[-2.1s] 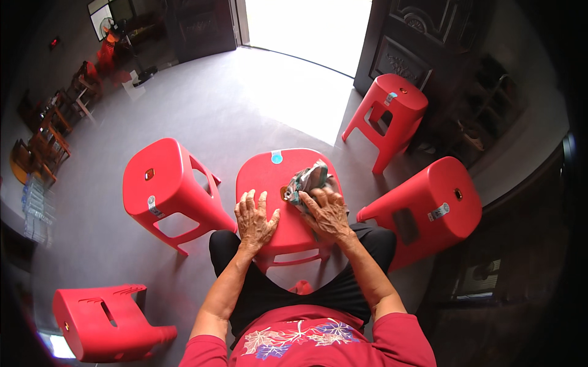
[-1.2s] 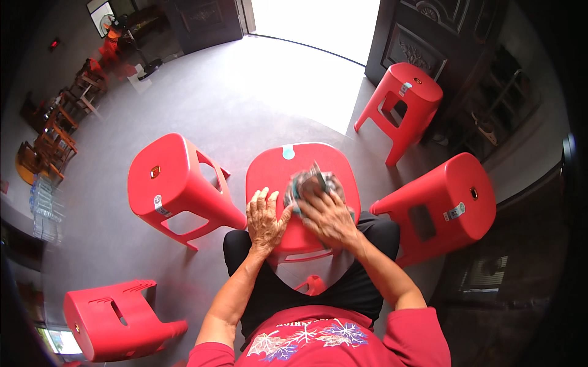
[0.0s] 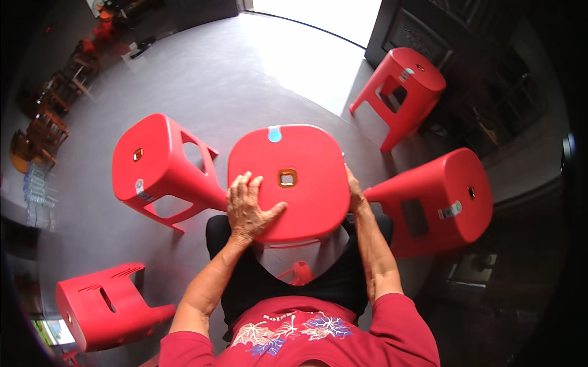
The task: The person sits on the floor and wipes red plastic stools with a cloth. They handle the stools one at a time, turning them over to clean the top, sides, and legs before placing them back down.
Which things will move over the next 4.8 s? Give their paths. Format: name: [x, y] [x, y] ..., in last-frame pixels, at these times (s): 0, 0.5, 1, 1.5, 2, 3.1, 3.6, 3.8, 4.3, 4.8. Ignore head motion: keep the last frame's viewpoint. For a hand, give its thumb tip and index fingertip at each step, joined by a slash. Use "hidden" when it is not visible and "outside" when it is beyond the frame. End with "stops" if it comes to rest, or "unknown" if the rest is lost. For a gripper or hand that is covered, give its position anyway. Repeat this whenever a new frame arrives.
patterned grey and teal cloth: [332, 171] [340, 202] [262, 130] [257, 187] [263, 155] [252, 208] [238, 205] [234, 171] [247, 157] [258, 232]
left hand: [282, 205]/[259, 178] [281, 201]/[258, 176] [281, 199]/[248, 171] [293, 211]/[274, 183] [277, 168]/[272, 144] [255, 212]/[252, 204] [240, 207]/[247, 198] [248, 178]/[243, 162] [256, 168]/[250, 153] [250, 226]/[267, 220]
right hand: [345, 165]/[330, 162] [320, 230]/[320, 214] [257, 162]/[250, 144] [298, 229]/[289, 221] [321, 205]/[322, 182] [320, 201]/[321, 177] [319, 198]/[321, 175] [320, 199]/[322, 175] [319, 197]/[320, 172] [316, 194]/[318, 171]

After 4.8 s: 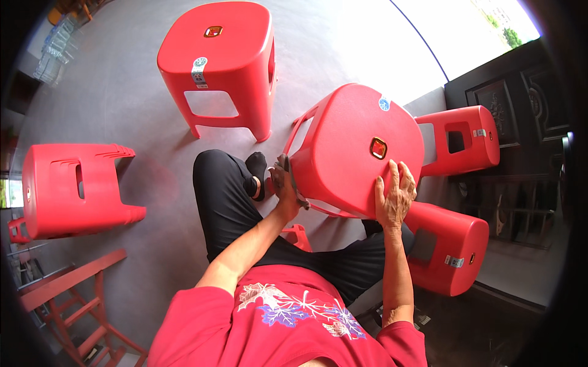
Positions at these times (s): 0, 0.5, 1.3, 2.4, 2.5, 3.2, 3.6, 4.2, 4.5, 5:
red plastic stool with blue sticker: [356, 154] [359, 152] [374, 153] [366, 147] [367, 149] [380, 165] [379, 157] stops
patterned grey and teal cloth: [287, 179] [304, 175] [363, 156] [396, 189] [393, 191] [326, 208] [334, 201] [385, 141] [419, 137] [410, 170]
left hand: [283, 170]/[299, 171] [300, 164]/[313, 165] [365, 165]/[349, 134] [354, 177]/[360, 146] [357, 177]/[363, 146] [351, 187]/[371, 155] [347, 193]/[364, 156] [346, 191]/[365, 156] [352, 189]/[369, 156] [355, 188]/[373, 156]
right hand: [379, 180]/[394, 162] [373, 174]/[390, 159] [333, 187]/[350, 159] [386, 192]/[405, 189] [384, 195]/[402, 194] [330, 206]/[317, 201] [333, 200]/[329, 197] [380, 150]/[384, 141] [409, 151]/[415, 144] [395, 182]/[404, 175]

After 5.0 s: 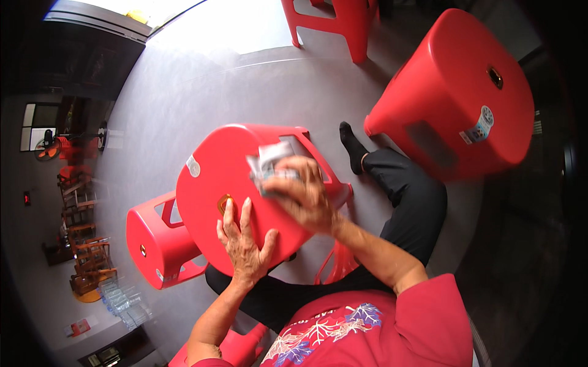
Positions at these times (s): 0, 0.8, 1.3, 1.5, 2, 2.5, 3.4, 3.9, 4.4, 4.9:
red plastic stool with blue sticker: [253, 197] [260, 197] [260, 190] [260, 184] [255, 181] [254, 192] [254, 193] [251, 190] [243, 193] [253, 196]
patterned grey and teal cloth: [274, 165] [307, 161] [291, 148] [321, 150] [344, 173] [318, 210] [313, 151] [261, 194] [250, 109] [301, 186]
left hand: [275, 232]/[246, 202] [253, 214]/[233, 195] [260, 217]/[230, 182] [263, 223]/[229, 184] [264, 227]/[232, 189] [265, 210]/[233, 176] [255, 196]/[222, 170] [261, 212]/[237, 187] [266, 210]/[239, 183] [263, 203]/[231, 181]
right hand: [278, 197]/[271, 185] [303, 175]/[306, 162] [291, 174]/[290, 156] [320, 162]/[320, 151] [340, 170]/[343, 169] [300, 206]/[322, 201] [307, 156]/[309, 145] [272, 219]/[257, 201] [251, 116]/[249, 108] [289, 212]/[301, 183]

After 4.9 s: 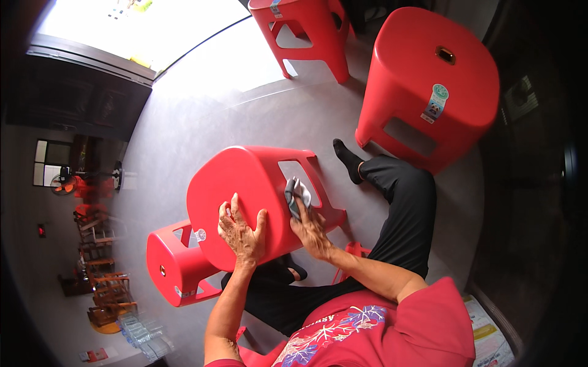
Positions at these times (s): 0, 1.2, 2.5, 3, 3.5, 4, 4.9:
red plastic stool with blue sticker: [255, 206] [265, 195] [257, 199] [259, 206] [258, 209] [258, 206] [247, 199]
patterned grey and teal cloth: [297, 195] [337, 177] [281, 152] [335, 171] [286, 189] [295, 255] [294, 141]
left hand: [264, 213]/[236, 196] [292, 232]/[267, 199] [296, 230]/[271, 198] [295, 220]/[270, 191] [279, 214]/[259, 191] [211, 208]/[191, 201] [251, 233]/[229, 207]
right hand: [288, 219]/[297, 193] [333, 181]/[333, 177] [284, 162]/[277, 157] [327, 180]/[325, 169] [282, 215]/[286, 187] [289, 229]/[294, 213] [286, 151]/[288, 140]

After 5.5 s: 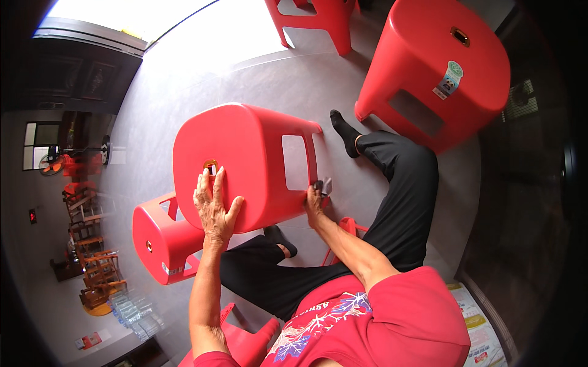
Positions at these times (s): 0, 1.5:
patterned grey and teal cloth: [322, 187] [309, 217]
right hand: [308, 184]/[310, 179] [302, 210]/[315, 200]

